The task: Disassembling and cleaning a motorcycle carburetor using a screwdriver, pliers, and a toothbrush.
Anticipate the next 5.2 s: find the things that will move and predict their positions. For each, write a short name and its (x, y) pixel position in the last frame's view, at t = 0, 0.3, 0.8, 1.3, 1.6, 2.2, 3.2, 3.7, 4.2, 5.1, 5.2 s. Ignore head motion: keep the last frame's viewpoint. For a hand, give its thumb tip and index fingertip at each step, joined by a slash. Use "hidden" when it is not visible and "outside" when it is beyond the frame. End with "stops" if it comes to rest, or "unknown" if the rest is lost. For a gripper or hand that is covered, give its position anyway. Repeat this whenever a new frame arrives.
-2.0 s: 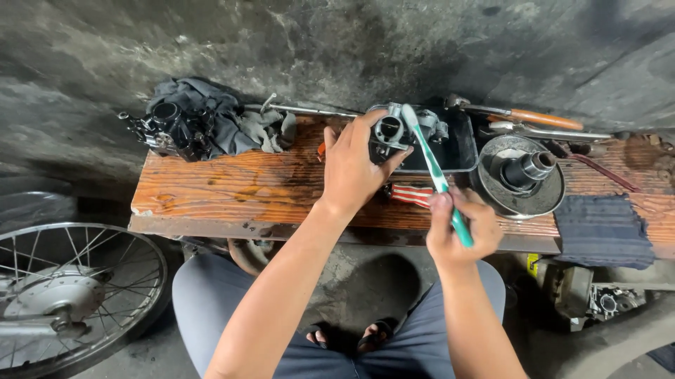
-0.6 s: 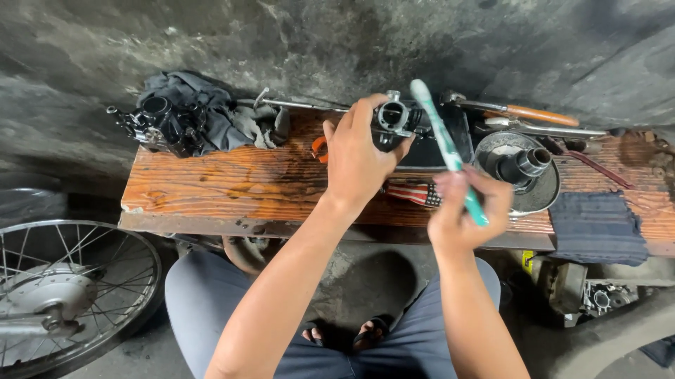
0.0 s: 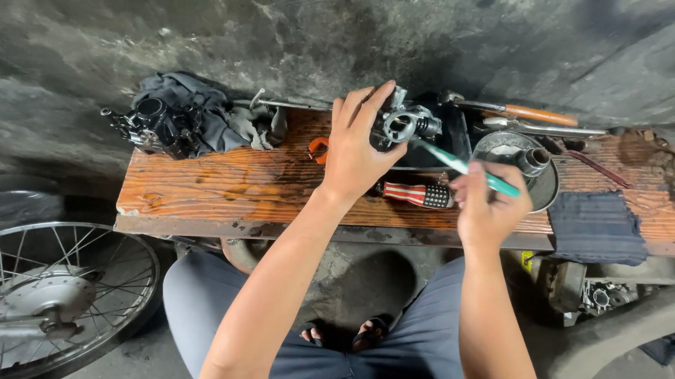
green and white toothbrush: (464, 167) (470, 170) (468, 162) (477, 152) (477, 146) (476, 145) (474, 150) (481, 174) (494, 176) (466, 137) (484, 154)
left hand: (400, 141)/(392, 86) (398, 143)/(383, 97) (399, 134)/(385, 100) (404, 143)/(395, 95) (405, 142)/(392, 90) (407, 150)/(390, 97) (406, 148)/(391, 94) (401, 148)/(391, 105) (395, 142)/(385, 100) (399, 138)/(399, 96) (394, 140)/(397, 98)
right hand: (473, 167)/(478, 168) (488, 172)/(490, 175) (509, 180)/(500, 174) (508, 173)/(505, 163) (512, 164)/(505, 155) (510, 168)/(504, 155) (506, 170)/(502, 160) (502, 178)/(503, 184) (528, 189)/(522, 193) (494, 166)/(493, 154) (516, 178)/(516, 172)

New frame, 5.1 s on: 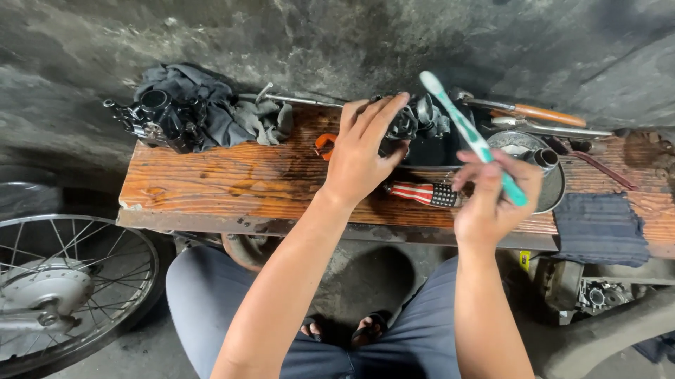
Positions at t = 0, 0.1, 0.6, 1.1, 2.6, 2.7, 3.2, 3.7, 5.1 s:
green and white toothbrush: (472, 138) (490, 156) (513, 167) (510, 165) (457, 148) (480, 153) (478, 176) (467, 172) (461, 160)
left hand: (404, 137)/(406, 95) (398, 140)/(404, 97) (409, 143)/(385, 95) (410, 136)/(392, 86) (407, 137)/(392, 86) (407, 137)/(396, 88) (412, 135)/(410, 104) (413, 138)/(413, 105) (394, 138)/(392, 80)
right hand: (500, 168)/(499, 155) (522, 180)/(522, 175) (552, 189)/(541, 190) (550, 186)/(539, 179) (481, 170)/(481, 163) (516, 183)/(509, 168) (508, 185)/(500, 181) (486, 171)/(479, 172) (499, 175)/(490, 166)

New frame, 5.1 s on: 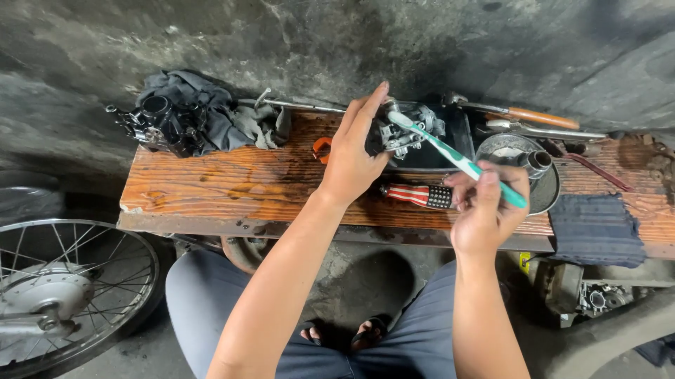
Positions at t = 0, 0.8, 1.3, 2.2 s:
green and white toothbrush: (458, 159) (454, 157) (506, 178) (504, 159)
left hand: (391, 138)/(389, 81) (391, 138)/(387, 83) (399, 149)/(399, 109) (399, 153)/(410, 115)
right hand: (494, 173)/(486, 164) (492, 177)/(483, 168) (545, 193)/(532, 195) (545, 156)/(533, 156)

